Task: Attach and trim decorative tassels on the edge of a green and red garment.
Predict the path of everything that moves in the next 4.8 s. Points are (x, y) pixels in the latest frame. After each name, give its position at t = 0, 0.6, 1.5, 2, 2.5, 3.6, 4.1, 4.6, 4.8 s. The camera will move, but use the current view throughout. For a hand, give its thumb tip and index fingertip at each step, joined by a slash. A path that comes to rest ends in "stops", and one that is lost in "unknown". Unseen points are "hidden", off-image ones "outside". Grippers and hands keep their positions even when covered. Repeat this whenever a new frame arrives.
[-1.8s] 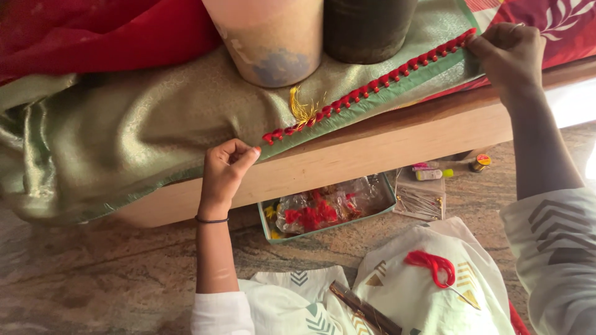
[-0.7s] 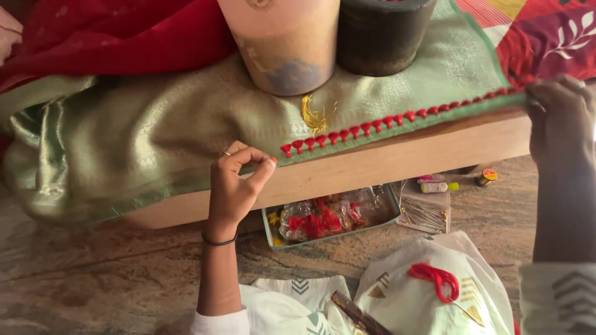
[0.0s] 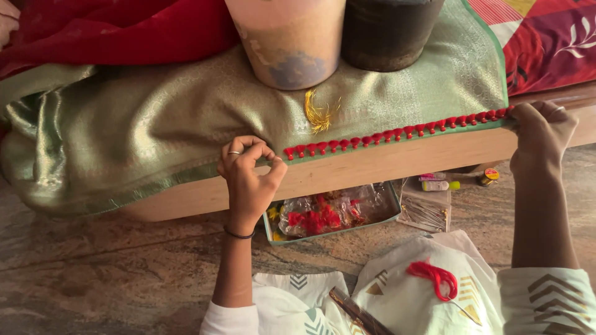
left hand: (279, 162)/(273, 165) (281, 161)/(275, 165) (283, 161)/(277, 164) (283, 161)/(276, 165) (284, 178)/(280, 183) (314, 167)/(323, 168) (318, 172)/(327, 173) (317, 176)/(329, 175) (317, 178)/(330, 178)
right hand: (515, 108)/(512, 111) (509, 113)/(507, 119) (509, 117)/(506, 123) (507, 117)/(504, 119) (511, 127)/(506, 130) (398, 329)/(395, 314) (344, 252)/(337, 238) (326, 173)/(326, 170) (322, 166)/(316, 171)

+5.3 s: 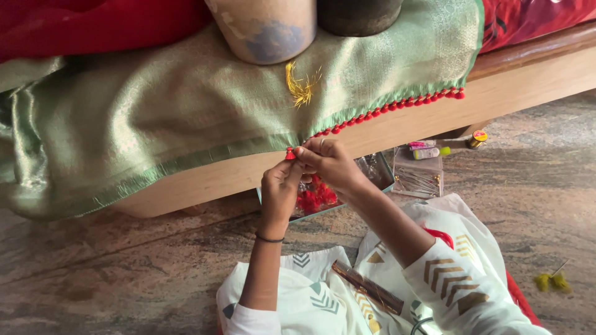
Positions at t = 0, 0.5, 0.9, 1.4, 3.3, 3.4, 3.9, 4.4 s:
green silk garment with red tassels: (237, 108) (230, 106) (223, 110) (223, 106) (231, 97) (228, 92) stops
black-handled scissors: (417, 326) (417, 326) (417, 326) (417, 326) hidden (400, 292) (387, 176) (377, 170)
left hand: (301, 161)/(310, 162) (305, 132)/(304, 132) (308, 155)/(319, 149) (306, 154)/(309, 145) (313, 141)/(317, 134) (312, 134)/(316, 131) (310, 123)/(317, 128) (305, 124)/(315, 127)
right hand: (298, 149)/(295, 161) (303, 154)/(293, 157) (305, 157)/(304, 168) (317, 153)/(313, 152) unknown

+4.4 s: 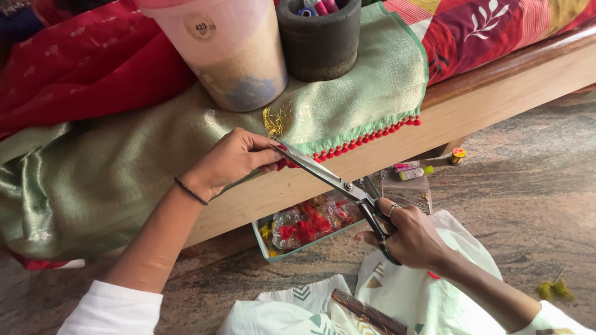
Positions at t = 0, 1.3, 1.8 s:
left hand: (279, 156)/(289, 158) (270, 148)/(280, 151) (273, 151)/(283, 153)
right hand: (359, 237)/(365, 212) (367, 229)/(383, 221) (366, 229)/(387, 217)

